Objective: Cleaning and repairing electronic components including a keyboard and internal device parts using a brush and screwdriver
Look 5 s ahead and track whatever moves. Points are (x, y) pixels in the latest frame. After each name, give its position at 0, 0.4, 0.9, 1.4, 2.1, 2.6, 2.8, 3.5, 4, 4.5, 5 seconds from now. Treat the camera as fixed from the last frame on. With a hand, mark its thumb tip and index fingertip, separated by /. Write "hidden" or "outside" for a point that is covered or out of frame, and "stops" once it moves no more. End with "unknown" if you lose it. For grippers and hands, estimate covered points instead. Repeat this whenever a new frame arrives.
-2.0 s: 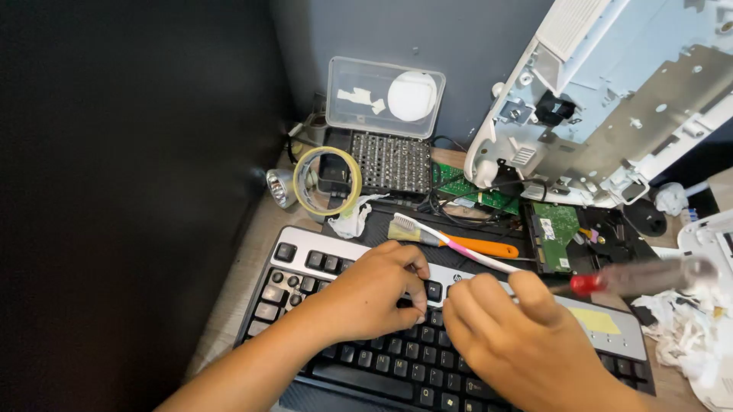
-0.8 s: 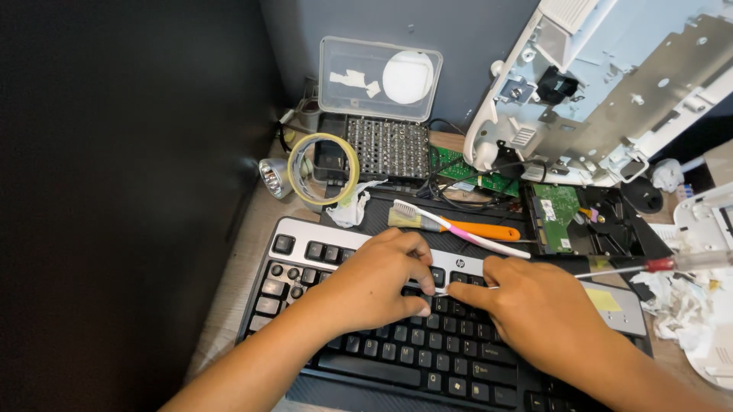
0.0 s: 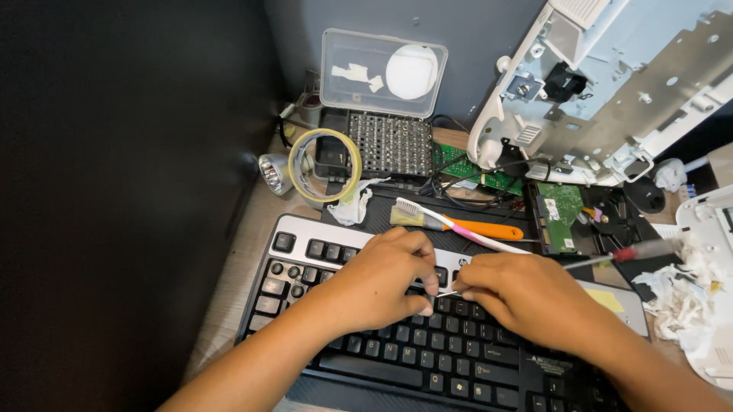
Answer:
screwdriver with clear and red handle: (590, 262) (617, 289) (591, 294) (607, 296) (615, 247) stops
pink and white toothbrush: (460, 230) (460, 230) (460, 230) (460, 230) (458, 227) (474, 215) (525, 227) (510, 243) (502, 237) (535, 236) (556, 251)
black keycap: (441, 303) (441, 303) (441, 303) (411, 288) (426, 239) (423, 244) (418, 228) (425, 238) hidden hidden hidden
left hand: (429, 312)/(434, 299) (430, 319)/(436, 298) (428, 319)/(433, 298) (424, 319)/(424, 294) (434, 256)/(410, 239) (434, 267)/(433, 244) (426, 246)/(428, 220) (440, 254)/(428, 233) (464, 267)/(456, 274) (441, 265)/(445, 255) (443, 264)/(443, 250)
right hand: (467, 294)/(470, 297) (470, 313)/(466, 308) (467, 303)/(463, 304) (451, 309)/(442, 301) (499, 268)/(497, 252) (475, 271)/(482, 233) (530, 253)/(532, 239) (523, 251)/(504, 236) (525, 254)/(505, 235) (543, 249)/(534, 231) (556, 263)/(561, 247)

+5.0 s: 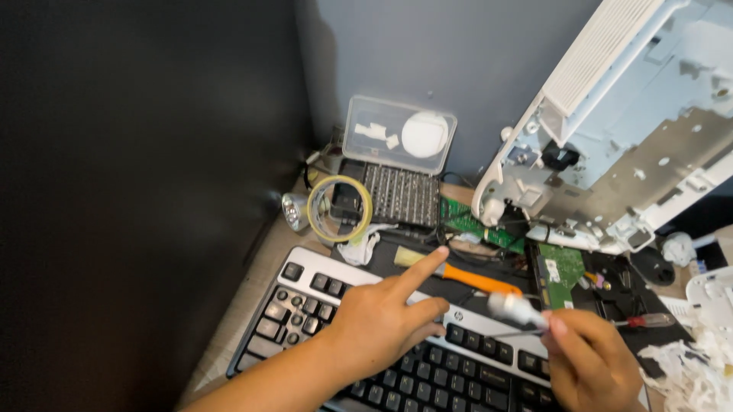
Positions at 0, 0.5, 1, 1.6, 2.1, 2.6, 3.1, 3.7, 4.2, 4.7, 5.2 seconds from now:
pink and white toothbrush: (547, 324) (548, 351) (511, 306) (514, 338) (516, 326) (498, 313) (500, 310) (512, 309) (496, 309) (510, 309) (476, 324)
black keycap: hidden (429, 304) (412, 274) (423, 286) (413, 284) (416, 281) (417, 272) (414, 272) (412, 275) (418, 276) (422, 283)
left hand: (440, 324)/(440, 309) (443, 323)/(432, 294) (421, 286)/(419, 265) (422, 300)/(422, 281) (416, 299)/(430, 281) (422, 294)/(439, 272) (416, 286)/(427, 261) (415, 283)/(416, 263) (413, 286)/(419, 265) (416, 289)/(428, 254) (431, 319)/(450, 285)
right hand: (552, 336)/(555, 320) (544, 347)/(550, 346) (537, 318)/(504, 303) (537, 340)/(505, 329) (540, 335)/(512, 320) (533, 330)/(497, 311) (532, 330)/(500, 307) (531, 329)/(514, 304) (518, 329)/(493, 304) (522, 328)/(509, 305) (507, 337)/(473, 320)

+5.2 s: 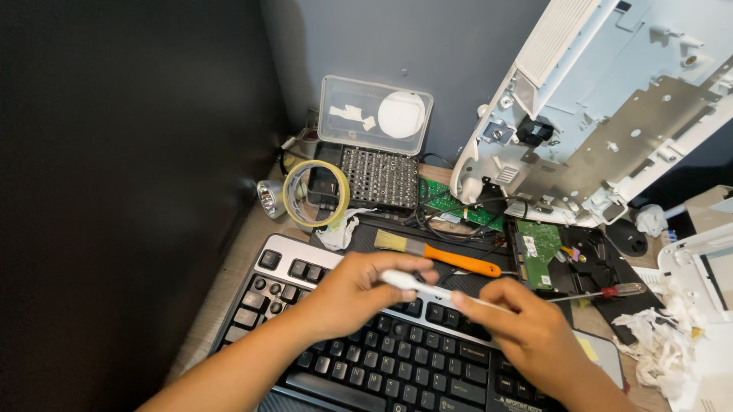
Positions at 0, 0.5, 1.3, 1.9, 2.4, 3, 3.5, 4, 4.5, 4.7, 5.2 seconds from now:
screwdriver with clear and red handle: (576, 298) (576, 298) (576, 298) (576, 298) (576, 298) (576, 298) (576, 298) (576, 298) (576, 298) (556, 303) (551, 281)
pink and white toothbrush: (458, 299) (504, 281) (459, 275) stops
black keycap: (405, 262) (410, 269) (408, 278) (415, 292) (414, 301) (409, 333) (415, 336) (421, 340) (427, 343) stops
left hand: (415, 297)/(434, 263) (413, 284)/(419, 262) (415, 294)/(414, 269) (417, 294)/(425, 274) (387, 280)/(404, 230) (404, 282)/(407, 235) (406, 281)/(404, 234) (398, 265)/(398, 227) (388, 253)/(388, 221) (401, 273)/(415, 250) (390, 349)/(392, 333)
right hand: (490, 312)/(457, 297) (523, 295)/(506, 277) (483, 302)/(476, 283) (422, 319)/(422, 284) (414, 311)/(409, 290) (403, 348)/(404, 340) (414, 340)/(415, 344) (412, 353)/(416, 332) (410, 345)/(431, 312) (512, 314)/(514, 307) (543, 324)/(516, 309)

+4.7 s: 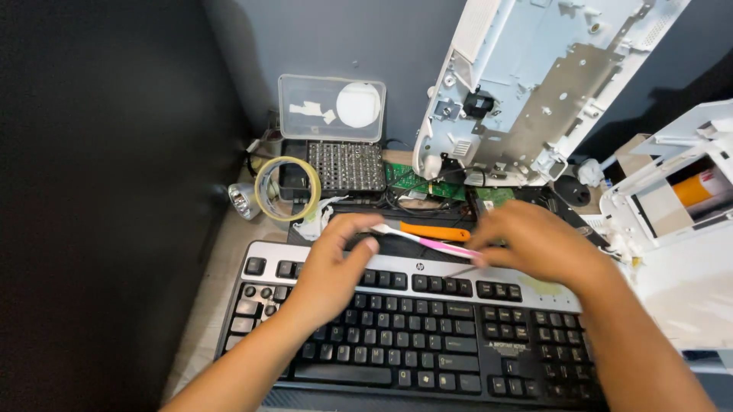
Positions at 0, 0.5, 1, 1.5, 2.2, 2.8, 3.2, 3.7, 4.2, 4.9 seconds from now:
screwdriver with clear and red handle: (515, 254) (505, 233) (490, 204) (535, 300) (524, 291) (522, 275) (520, 263) stops
pink and white toothbrush: (432, 243) (432, 243) (432, 243) (432, 243) (432, 243) (432, 243) (423, 242) (429, 223) (420, 241) (420, 246)
black keycap: (391, 304) (391, 304) (391, 304) (391, 304) (381, 306) (367, 246) (353, 222) stops
left hand: (373, 245)/(382, 222) (373, 317)/(373, 302) (375, 310)/(376, 298) (373, 315)/(371, 294) (376, 319)/(376, 301) (377, 254)/(368, 242) (352, 231)/(363, 209) (360, 234)/(361, 209) (357, 237)/(363, 211) (353, 230)/(363, 209)
right hand: (477, 266)/(478, 260) (505, 271)/(480, 263) (420, 266)/(427, 273) (425, 297)/(429, 302) (451, 317)/(410, 299) (471, 280)/(437, 272) (440, 256)/(439, 242) (469, 252)/(428, 222) (451, 264)/(418, 241) (455, 262)/(420, 245)

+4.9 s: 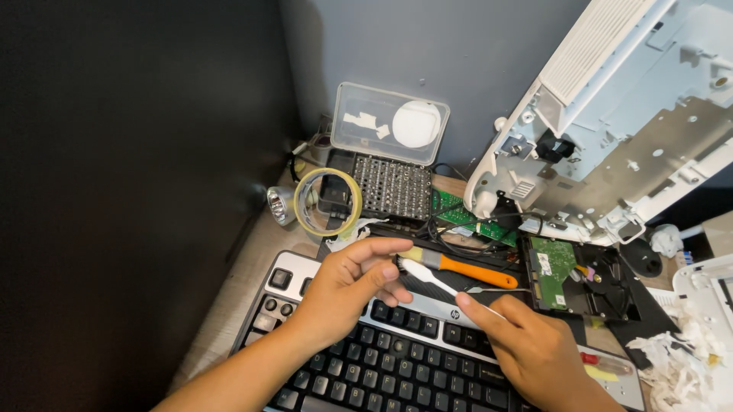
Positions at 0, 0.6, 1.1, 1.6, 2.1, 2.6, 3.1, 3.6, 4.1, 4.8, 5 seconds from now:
pink and white toothbrush: (465, 299) (465, 315) (467, 324) (469, 319) (471, 303) (456, 318) (468, 306) (460, 302) stops
black keycap: (399, 263) (399, 272) (400, 281) (399, 276) (399, 266) (390, 262) (383, 258) (389, 261) (407, 265) (400, 266) (397, 268)
left hand: (395, 269)/(409, 245) (404, 284)/(416, 264) (405, 295)/(409, 274) (406, 293)/(407, 270) (404, 279)/(406, 260) (417, 317)/(427, 298) (405, 275)/(397, 246) (404, 279)/(408, 244) (402, 288)/(418, 255) (393, 258)/(410, 255) (391, 257)/(406, 261)
right hand: (498, 322)/(464, 297) (481, 336)/(459, 312) (485, 339)/(463, 316) (486, 338)/(466, 312) (483, 324)/(466, 299) (476, 335)/(452, 312) (488, 331)/(466, 303) (479, 325)/(459, 299) (480, 320)/(453, 304) (484, 321)/(454, 309) (487, 315)/(455, 302)

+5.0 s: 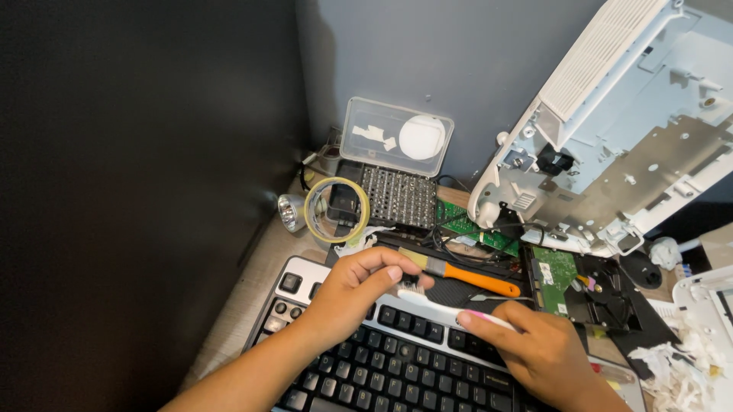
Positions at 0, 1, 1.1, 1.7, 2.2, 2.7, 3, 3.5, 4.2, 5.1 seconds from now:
pink and white toothbrush: (473, 317) (474, 307) (476, 304) (467, 313) (485, 309) (472, 322) (480, 328) (471, 315) (476, 329) (461, 301)
black keycap: (409, 279) (405, 267) (403, 265) (411, 282) (418, 295) (404, 293) (409, 287) (403, 276) (404, 285) (406, 298)
left hand: (403, 268)/(418, 273) (402, 269)/(415, 259) (402, 266)/(415, 257) (415, 291)/(417, 240) (423, 308)/(431, 280) (416, 313)/(412, 288) (417, 310)/(416, 282) (408, 292)/(409, 267) (413, 305)/(407, 276) (429, 322)/(415, 290)
right hand: (496, 327)/(465, 313) (499, 323)/(470, 306) (496, 322)/(472, 301) (485, 338)/(465, 312) (500, 332)/(485, 300) (495, 337)/(469, 318) (502, 343)/(474, 325) (491, 332)/(470, 306) (491, 346)/(474, 314) (472, 322)/(469, 294)

